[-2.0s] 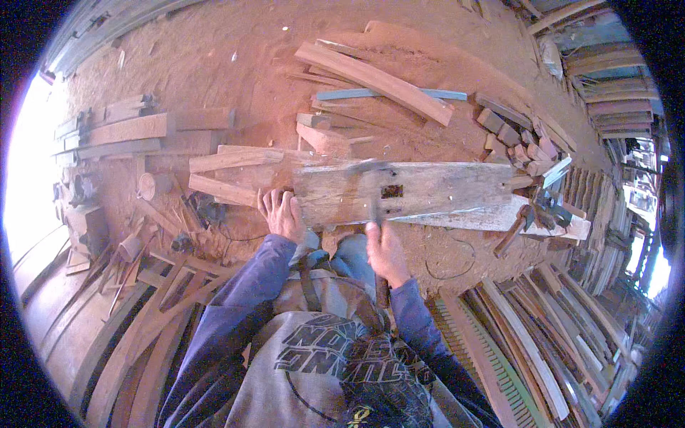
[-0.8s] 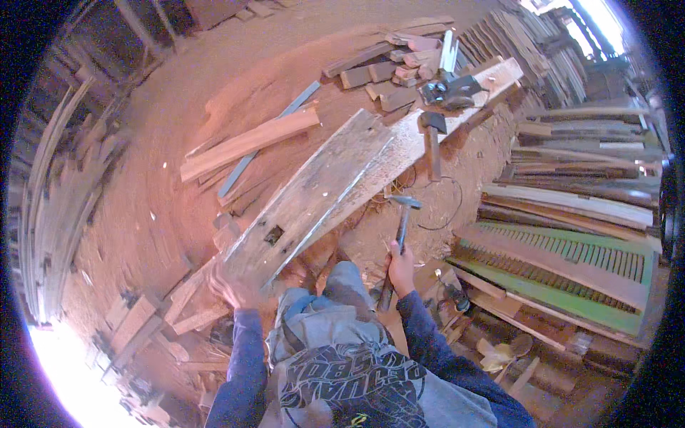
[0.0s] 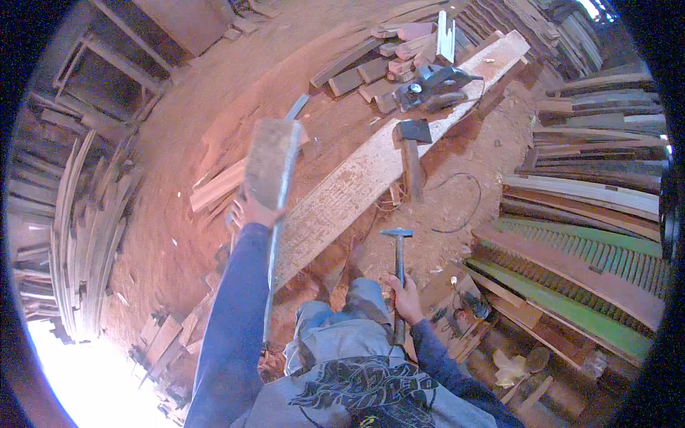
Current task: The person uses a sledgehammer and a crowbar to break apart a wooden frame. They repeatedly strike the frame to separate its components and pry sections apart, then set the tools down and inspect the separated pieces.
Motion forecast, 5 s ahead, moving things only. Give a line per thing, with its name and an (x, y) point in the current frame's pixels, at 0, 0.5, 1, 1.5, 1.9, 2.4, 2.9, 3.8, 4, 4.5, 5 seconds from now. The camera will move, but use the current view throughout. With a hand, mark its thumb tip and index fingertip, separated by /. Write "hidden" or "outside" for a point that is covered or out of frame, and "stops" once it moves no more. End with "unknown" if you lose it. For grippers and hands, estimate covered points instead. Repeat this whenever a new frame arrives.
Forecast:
metal-headed hammer: (400, 266) (406, 242) (364, 234) (358, 233) (373, 189) (370, 228) (296, 261) (291, 274) (285, 247) (300, 237) (316, 240)
wooden plank with a square hole and one blue face: (265, 209) (238, 260) (257, 274) (256, 273) (279, 251) (285, 251) (291, 247) (284, 257) (282, 255) (287, 257) (291, 257)
left hand: (283, 213)/(242, 182) (209, 221)/(175, 241) (223, 246)/(197, 273) (245, 294)/(241, 252) (279, 273)/(263, 230) (301, 269)/(277, 235) (224, 284)/(211, 291) (229, 297)/(222, 300) stops
right hand: (391, 277)/(392, 281) (399, 263)/(399, 268) (352, 259)/(363, 247) (346, 258)/(359, 247) (367, 210)/(373, 197) (360, 242)/(366, 243) (298, 275)/(299, 271) (291, 289)/(302, 278) (285, 270)/(291, 262) (295, 270)/(300, 266) (295, 271)/(306, 268)

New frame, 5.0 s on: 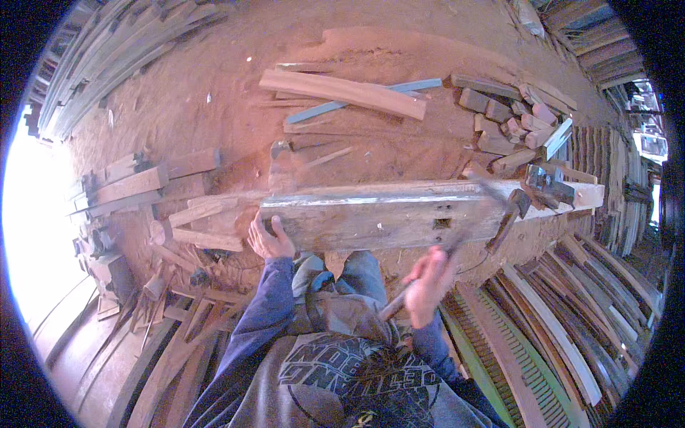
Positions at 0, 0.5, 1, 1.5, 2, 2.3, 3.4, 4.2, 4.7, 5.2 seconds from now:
metal-headed hammer: (455, 241) (389, 245) (360, 250) (382, 238) (376, 216) (438, 241) (390, 253) (371, 249) (327, 248) (367, 250)
right hand: (420, 253)/(413, 250) (392, 256)/(394, 252) (370, 265)/(377, 255) (385, 259)/(391, 255) (377, 241)/(385, 230) (425, 243)/(427, 240) (375, 267)/(382, 269) (331, 266)/(338, 262) (322, 266)/(331, 265) (338, 262)/(340, 265)

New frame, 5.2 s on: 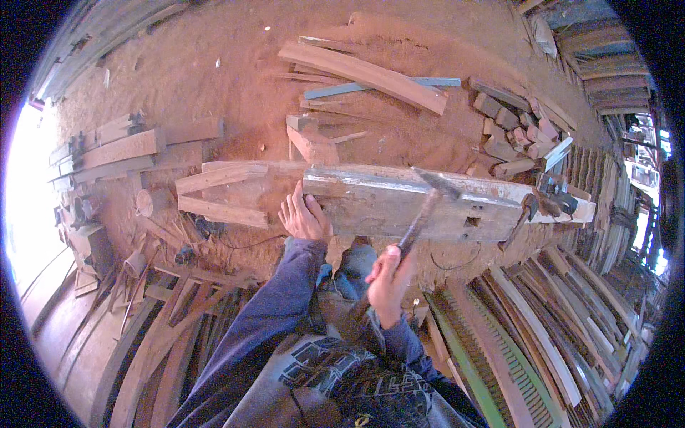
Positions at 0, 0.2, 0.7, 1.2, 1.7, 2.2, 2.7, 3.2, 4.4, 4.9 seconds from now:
metal-headed hammer: (412, 234) (370, 226) (423, 234) (447, 246) (497, 240) (478, 272) (476, 275) (488, 257) (517, 231) (391, 244)
wooden plank with a square hole and one blue face: (417, 209) (418, 209) (419, 214) (420, 213) (419, 212) (418, 207) (427, 204) (434, 206) (448, 202) (427, 202)
left hand: (310, 196)/(298, 181) (309, 196)/(298, 181) (309, 195)/(299, 182) (308, 195)/(296, 182) (305, 193)/(294, 180) (358, 222)/(348, 188) (369, 221)/(401, 193) (377, 229)/(406, 193) (342, 246)/(335, 198) (301, 236)/(283, 206)
right hand: (383, 246)/(379, 249) (369, 247)/(373, 246) (417, 252)/(423, 253) (442, 251)/(444, 253) (484, 245)/(485, 248) (467, 277)/(459, 280) (469, 285)/(463, 285) (481, 268)/(481, 265) (515, 235)/(504, 245) (412, 260)/(412, 247)

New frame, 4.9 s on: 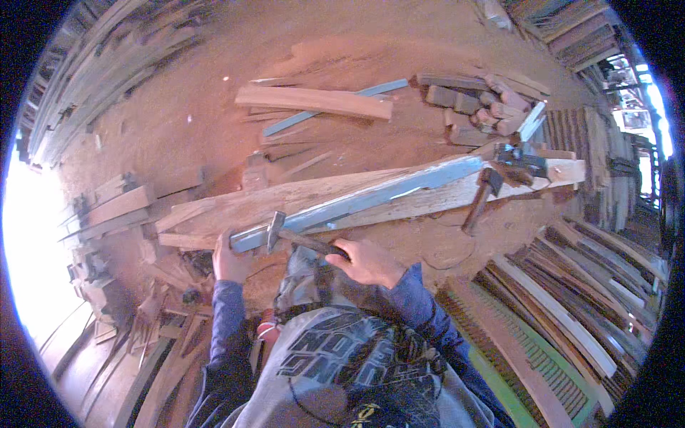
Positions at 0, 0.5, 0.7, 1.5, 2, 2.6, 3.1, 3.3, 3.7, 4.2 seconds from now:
metal-headed hammer: (316, 245) (495, 182) (487, 172) (463, 190) (407, 199) (380, 195) (373, 195) (396, 222) (282, 240) (374, 198)
wooden plank with a square hole and one blue face: (361, 202) (362, 196) (360, 193) (352, 209) (344, 212) (337, 211) stops
left hand: (250, 252)/(231, 229) (252, 245)/(228, 236) (257, 243)/(231, 234) (246, 227)/(223, 220) (254, 240)/(231, 231) (258, 239)/(234, 230) (253, 239)/(234, 229) (240, 237)/(235, 229) (231, 236)/(233, 229) (240, 235)/(233, 229)
right hand: (335, 256)/(343, 246) (495, 176)/(487, 179) (486, 164)/(478, 165) (453, 197)/(456, 200) (415, 208)/(421, 202) (382, 204)/(394, 196) (377, 206)/(390, 198) (402, 232)/(412, 223) (296, 250)/(307, 240) (375, 210)/(387, 203)

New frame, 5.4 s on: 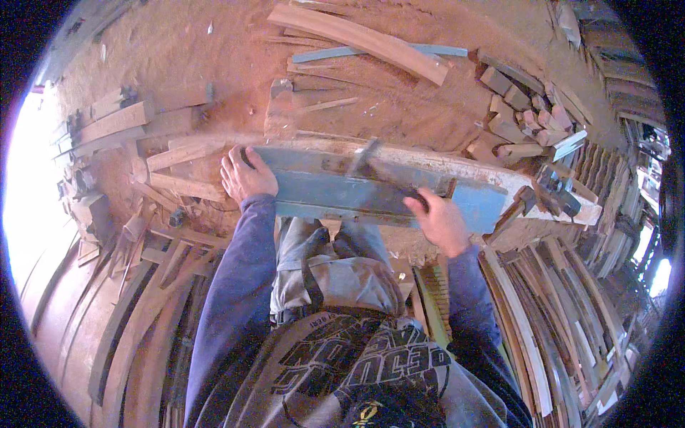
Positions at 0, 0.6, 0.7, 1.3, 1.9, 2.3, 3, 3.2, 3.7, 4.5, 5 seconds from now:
metal-headed hammer: (401, 186) (285, 169) (284, 173) (396, 195) (486, 228) (453, 231) (460, 216) (453, 218) (454, 232) (497, 235) (493, 204)
wooden plank with a square hole and one blue face: (377, 188) (379, 187) (379, 187) (375, 186) (376, 187) (377, 180) (373, 172) (375, 173) (374, 179) (374, 179) (365, 163)
left hand: (250, 148)/(239, 147) (228, 156)/(220, 148) (228, 154)/(223, 147) (233, 149)/(232, 146) (246, 140)/(236, 141) (244, 139)/(231, 136) (244, 137)/(226, 134) (243, 138)/(225, 135) (248, 141)/(228, 136) (248, 141)/(230, 135) (233, 133)/(217, 126)
right hand: (411, 201)/(423, 194) (292, 184)/(304, 176) (293, 190)/(303, 177) (404, 216)/(414, 206) (481, 243)/(480, 245) (449, 245)/(446, 246) (454, 233)/(460, 228) (458, 232)/(462, 227) (446, 244)/(444, 240) (492, 231)/(496, 235) (481, 220)/(495, 221)

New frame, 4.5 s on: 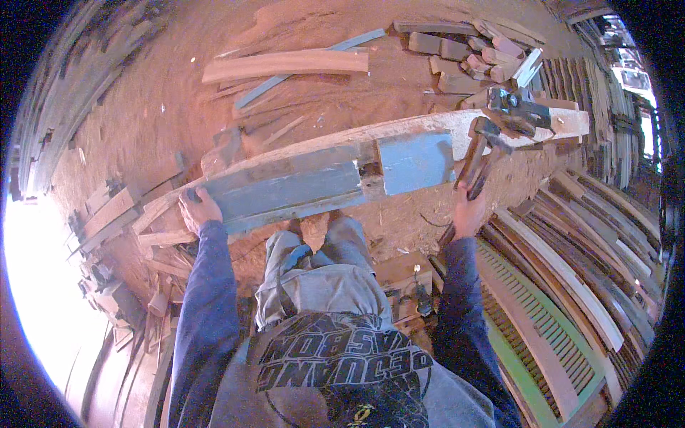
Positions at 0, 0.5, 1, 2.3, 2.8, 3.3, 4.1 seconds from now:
metal-headed hammer: (476, 186) (463, 159) (432, 265) (349, 294) (401, 283) (405, 275) (434, 267)
wooden plank with a square hole and one blue face: (321, 182) (319, 173) (323, 177) (335, 160) (353, 151) (348, 142) (343, 140)
hatchet with a wooden handle: (474, 151) (477, 152) (427, 252) (362, 283) (405, 270) (436, 252) (436, 252)
left hand: (199, 188)/(185, 189) (191, 188)/(179, 186) (260, 193)/(253, 171) (277, 164)/(274, 143) (358, 170)/(358, 127) (345, 166)/(353, 122) (349, 158)/(348, 119)
right hand: (461, 182)/(470, 185) (453, 178)/(470, 173) (420, 265)/(422, 264) (347, 300)/(342, 298) (399, 276)/(393, 278) (392, 274)/(385, 278) (415, 276)/(407, 280)

